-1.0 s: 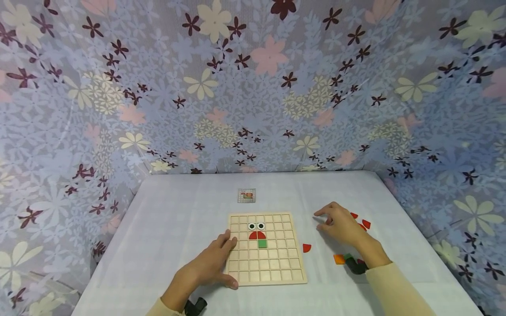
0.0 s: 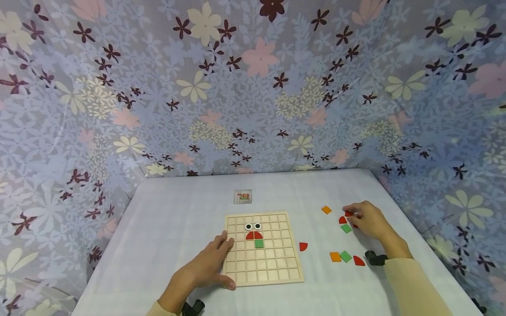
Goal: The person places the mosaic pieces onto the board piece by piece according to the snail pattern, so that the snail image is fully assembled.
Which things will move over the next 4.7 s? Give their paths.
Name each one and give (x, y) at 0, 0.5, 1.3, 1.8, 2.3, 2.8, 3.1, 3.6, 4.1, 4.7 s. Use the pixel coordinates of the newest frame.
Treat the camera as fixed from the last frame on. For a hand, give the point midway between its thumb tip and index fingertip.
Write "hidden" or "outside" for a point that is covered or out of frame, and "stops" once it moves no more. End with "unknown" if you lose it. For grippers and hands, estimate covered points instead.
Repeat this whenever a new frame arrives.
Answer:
red quarter-circle tile: (349, 213) (347, 214) (347, 213) (345, 209) (326, 210) (303, 221) (287, 231) (267, 250) (260, 254) (259, 254)
right hand: (352, 214) (350, 215) (349, 214) (345, 210) (328, 212) (306, 222) (290, 233) (272, 251) (266, 257) (267, 256)

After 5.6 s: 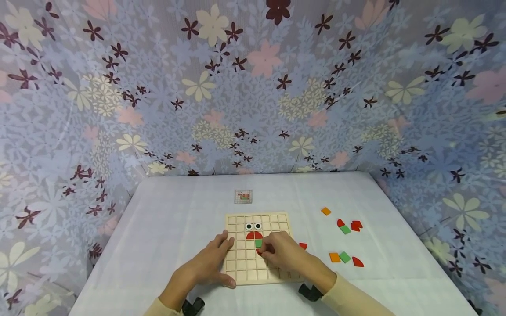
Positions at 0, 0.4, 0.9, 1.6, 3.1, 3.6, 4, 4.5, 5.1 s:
red quarter-circle tile: (341, 223) (341, 223) (341, 223) (341, 223) (337, 218) (329, 215) (315, 219) (295, 226) (273, 232)
right hand: (269, 253) (271, 254) (291, 237) (338, 216) (339, 219) (330, 219) (318, 221) (298, 224) (279, 229)

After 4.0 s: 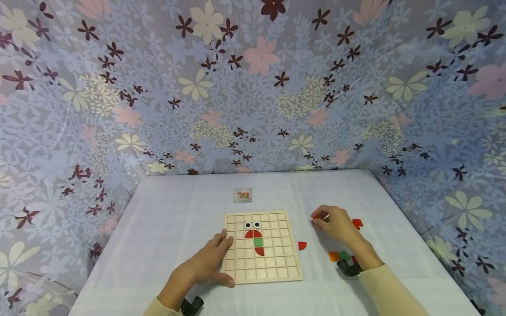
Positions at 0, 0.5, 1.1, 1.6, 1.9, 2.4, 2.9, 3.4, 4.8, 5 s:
red quarter-circle tile: (315, 218) (293, 225) (271, 231) (267, 231) stops
right hand: (318, 220) (297, 223) (278, 228) (273, 228) (273, 231) (274, 231) (280, 231) (301, 237) (307, 249) (308, 249)

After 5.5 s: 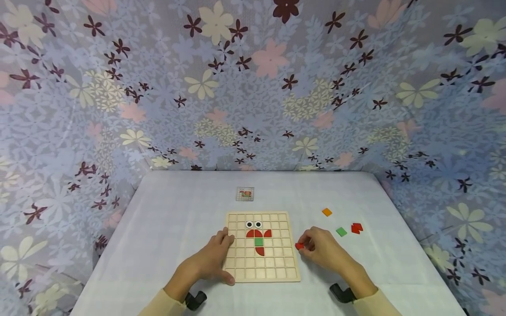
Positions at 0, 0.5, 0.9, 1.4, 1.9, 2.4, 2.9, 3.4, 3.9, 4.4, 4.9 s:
red quarter-circle tile: (300, 246) (291, 242) (278, 244) (268, 241) stops
right hand: (305, 248) (297, 243) (283, 245) (275, 244) (275, 242) (280, 245) (312, 250) (339, 253) (345, 238) (341, 223) (329, 213)

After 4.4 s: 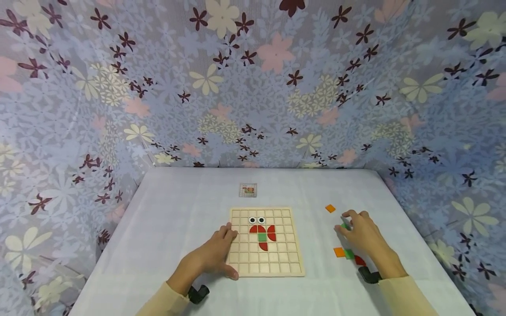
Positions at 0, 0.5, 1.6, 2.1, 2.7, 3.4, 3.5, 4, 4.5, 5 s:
orange square tile: (330, 208) (327, 209) (283, 230) stops
right hand: (344, 220) (332, 210) (287, 229) (286, 230) (285, 228) (305, 231) (312, 235) (338, 253) (341, 251) (333, 251)

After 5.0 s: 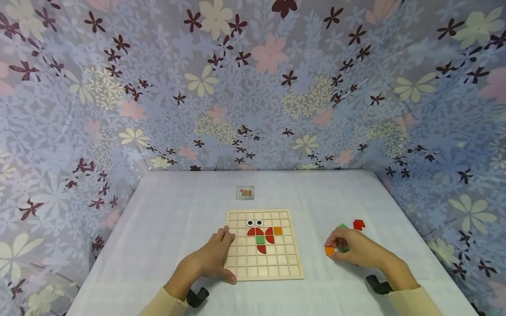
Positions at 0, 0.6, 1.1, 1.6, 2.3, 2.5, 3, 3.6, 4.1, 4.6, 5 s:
orange square tile: (330, 251) (303, 243) (283, 240) (283, 241) (282, 242) stops
right hand: (333, 252) (307, 242) (288, 240) (287, 241) (288, 242) (288, 242) (286, 242) (281, 242) (289, 244) (325, 228) (342, 228)

